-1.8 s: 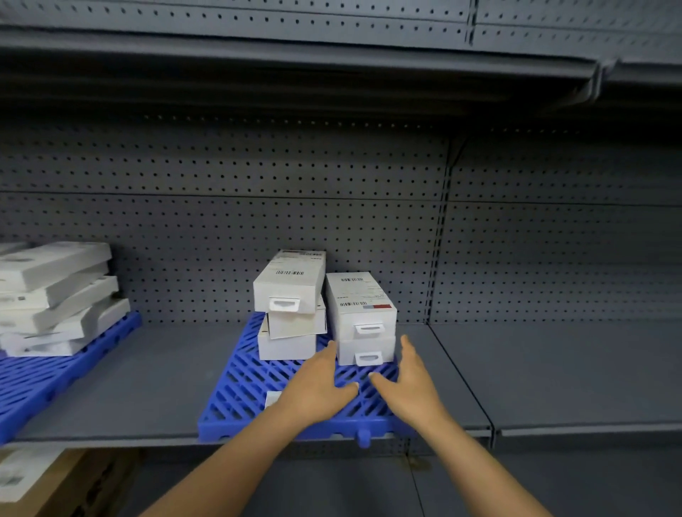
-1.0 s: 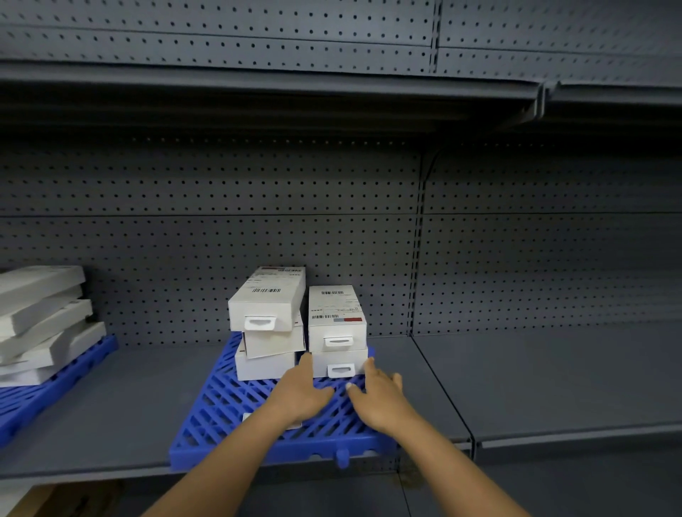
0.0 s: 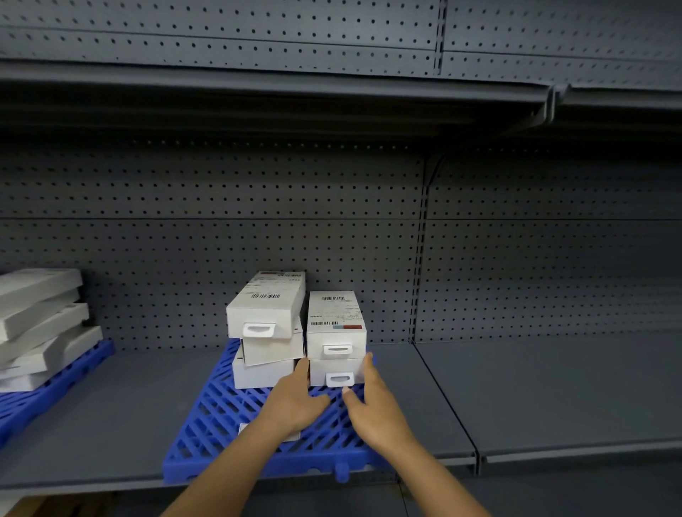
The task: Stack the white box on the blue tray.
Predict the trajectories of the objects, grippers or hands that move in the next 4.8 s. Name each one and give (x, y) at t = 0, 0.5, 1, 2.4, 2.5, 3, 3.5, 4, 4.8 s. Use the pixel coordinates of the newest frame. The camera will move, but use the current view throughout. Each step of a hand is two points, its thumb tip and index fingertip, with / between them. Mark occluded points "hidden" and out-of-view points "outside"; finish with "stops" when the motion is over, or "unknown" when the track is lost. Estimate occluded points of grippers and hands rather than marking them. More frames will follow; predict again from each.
stack of three white boxes: (267, 329) (267, 329) (267, 329) (262, 328) (259, 328) (242, 326) (247, 325) (252, 325) (259, 327)
left hand: (328, 396)/(320, 362) (334, 398)/(320, 360) (317, 394)/(310, 366) (245, 363)/(246, 338) (241, 364)/(246, 341) (235, 343)/(219, 294) (227, 335)/(218, 294) (237, 333)/(229, 296) (222, 370)/(209, 318)
right hand: (343, 386)/(365, 346) (349, 386)/(356, 349) (344, 383)/(372, 349) (264, 374)/(275, 340) (263, 371)/(270, 346) (250, 321)/(265, 294) (264, 317)/(273, 291) (270, 321)/(279, 293) (283, 356)/(279, 325)

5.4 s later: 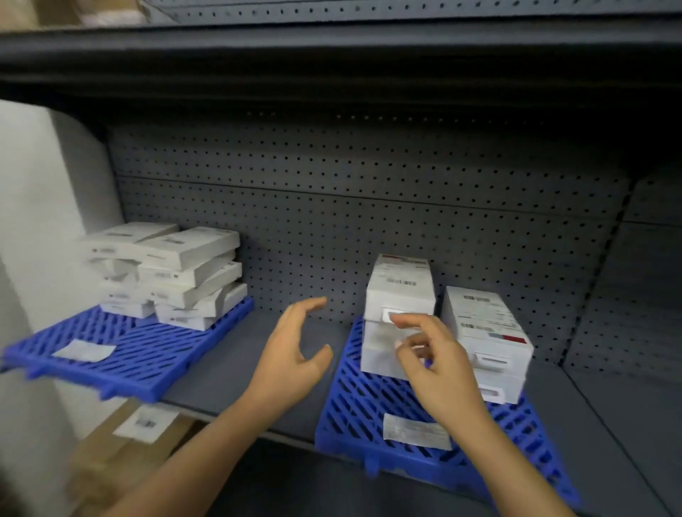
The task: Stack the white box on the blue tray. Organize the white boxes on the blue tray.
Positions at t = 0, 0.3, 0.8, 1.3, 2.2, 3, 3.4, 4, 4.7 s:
left hand: (330, 343)/(328, 298) (228, 362)/(218, 316) (66, 351)/(53, 305) (122, 325)/(122, 291) (168, 305)/(156, 316) (165, 303)/(175, 287) (166, 302)/(171, 272) (178, 299)/(187, 266) (185, 312)/(195, 293)
right hand: (399, 344)/(388, 322) (284, 354)/(282, 319) (96, 359)/(129, 301) (115, 330)/(180, 284) (180, 305)/(191, 295) (190, 292)/(213, 271) (194, 292)/(217, 269) (180, 294)/(208, 267) (183, 307)/(208, 293)

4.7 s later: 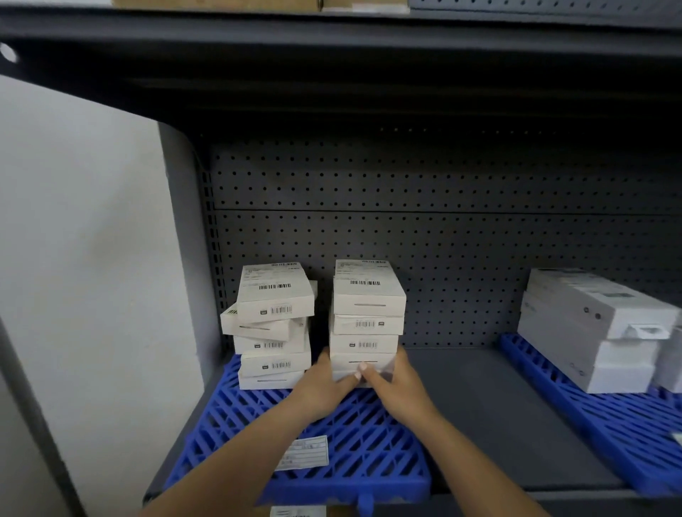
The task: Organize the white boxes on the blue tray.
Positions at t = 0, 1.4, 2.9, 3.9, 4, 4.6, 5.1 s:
left hand: (362, 371)/(344, 345) (362, 358)/(346, 310) (305, 328)/(285, 279) (367, 308)/(360, 269) (367, 309)/(361, 270) (360, 311)/(356, 274) (361, 308)/(356, 263)
right hand: (362, 365)/(376, 341) (380, 353)/(385, 305) (374, 330)/(374, 274) (394, 324)/(388, 310) (393, 323)/(388, 311) (373, 333)/(378, 306) (378, 333)/(400, 285)

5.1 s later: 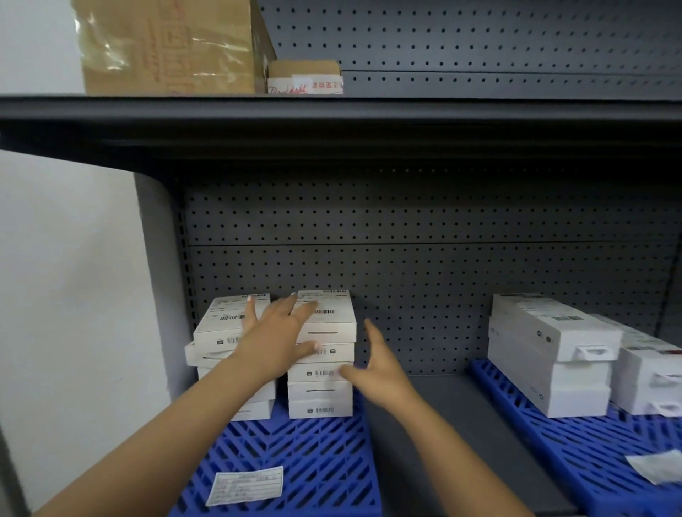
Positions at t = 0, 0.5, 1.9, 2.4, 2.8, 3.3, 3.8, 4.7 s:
stack of five flat white boxes: (228, 346) (228, 356) (225, 357) (201, 352) (214, 353) (225, 354) (222, 355) (230, 355)
left hand: (321, 337)/(317, 294) (228, 360)/(188, 305) (200, 399)/(196, 343) (202, 353)/(187, 318) (210, 355)/(199, 316) (221, 383)/(213, 346) (198, 322)/(218, 313) (186, 351)/(232, 354)
right hand: (336, 361)/(360, 314) (240, 380)/(254, 332) (213, 394)/(267, 345) (220, 356)/(236, 322) (228, 347)/(245, 314) (235, 368)/(259, 344) (245, 354)/(266, 325) (254, 360)/(266, 368)

